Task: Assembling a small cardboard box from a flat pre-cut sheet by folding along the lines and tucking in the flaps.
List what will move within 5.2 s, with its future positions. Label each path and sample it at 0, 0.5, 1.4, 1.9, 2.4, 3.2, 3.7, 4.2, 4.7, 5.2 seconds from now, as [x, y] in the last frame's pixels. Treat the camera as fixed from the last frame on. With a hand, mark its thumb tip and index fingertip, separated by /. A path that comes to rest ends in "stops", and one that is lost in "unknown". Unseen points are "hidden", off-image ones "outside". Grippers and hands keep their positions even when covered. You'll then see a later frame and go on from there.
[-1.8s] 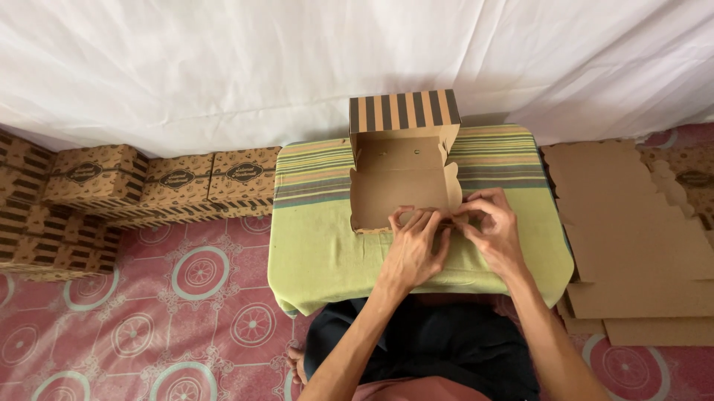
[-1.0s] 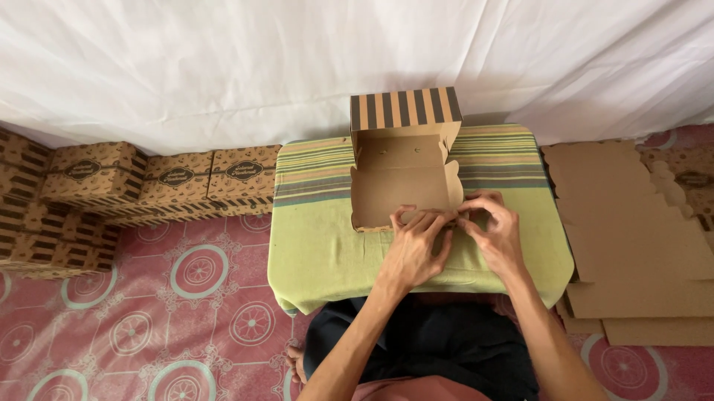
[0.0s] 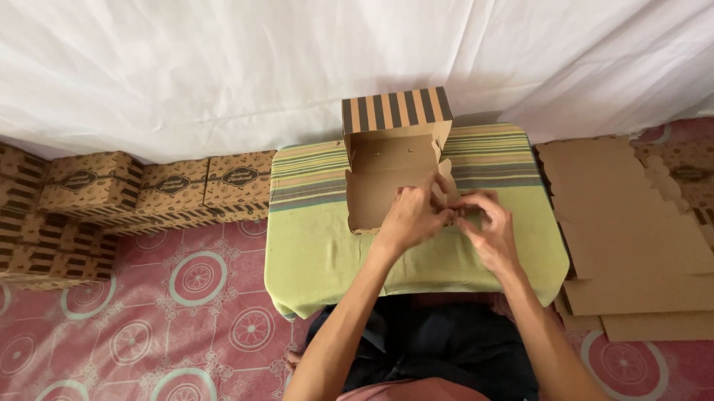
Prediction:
printed cardboard box with striped sides: [397, 163] [397, 165] [399, 162] [402, 156] [422, 165] [410, 187] [411, 175] [398, 177] [382, 193] [384, 195]
left hand: [449, 213]/[447, 196] [441, 218]/[442, 198] [350, 216]/[337, 182] [368, 230]/[350, 182] [415, 227]/[397, 194] [313, 187]/[319, 181] [332, 189]/[317, 169] [347, 198]/[321, 159] [355, 202]/[327, 164] [355, 201]/[323, 164]
right hand: [451, 222]/[452, 208] [449, 217]/[448, 211] [450, 216]/[453, 225] [460, 212]/[463, 188] [464, 204]/[511, 173] [468, 192]/[485, 166] [473, 118]/[476, 97] [459, 127]/[439, 100] [418, 232]/[415, 179] [380, 265]/[394, 212]

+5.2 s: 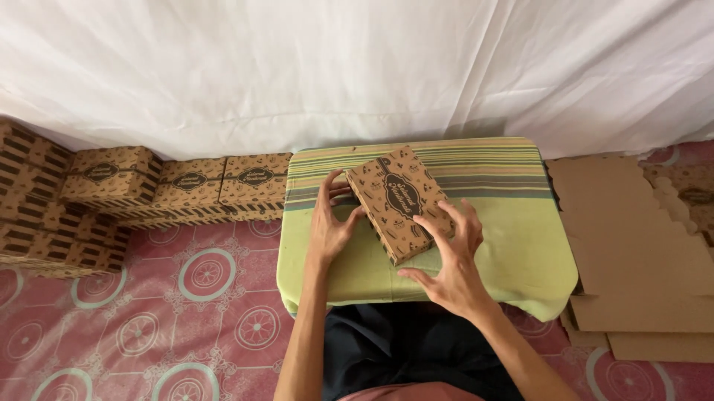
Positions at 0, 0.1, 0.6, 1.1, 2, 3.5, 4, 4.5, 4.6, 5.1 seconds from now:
printed cardboard box with striped sides: [402, 203] [403, 203] [411, 197] [417, 199] [411, 199] [411, 201] [223, 196] [171, 216] [171, 205] [166, 182]
left hand: [372, 207]/[342, 169] [373, 207]/[343, 168] [360, 210]/[355, 176] [367, 210]/[363, 194] [367, 222]/[371, 189] [463, 241]/[375, 221] [256, 233]/[218, 241] [189, 227]/[178, 245] [186, 217]/[181, 237] [204, 196]/[182, 198]
right hand: [395, 272]/[412, 220] [398, 265]/[413, 220] [433, 214]/[437, 180] [452, 192]/[470, 168] [446, 200]/[455, 182] [465, 209]/[476, 177] [454, 199]/[446, 187] [437, 204]/[435, 203] [437, 204]/[434, 202] [431, 206]/[433, 202]

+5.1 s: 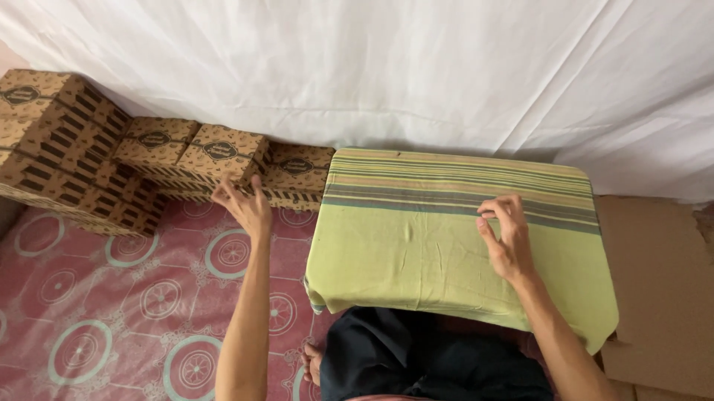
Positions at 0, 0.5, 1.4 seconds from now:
left hand: [255, 174]/[234, 173] [255, 191]/[246, 163] [270, 184]/[253, 157]

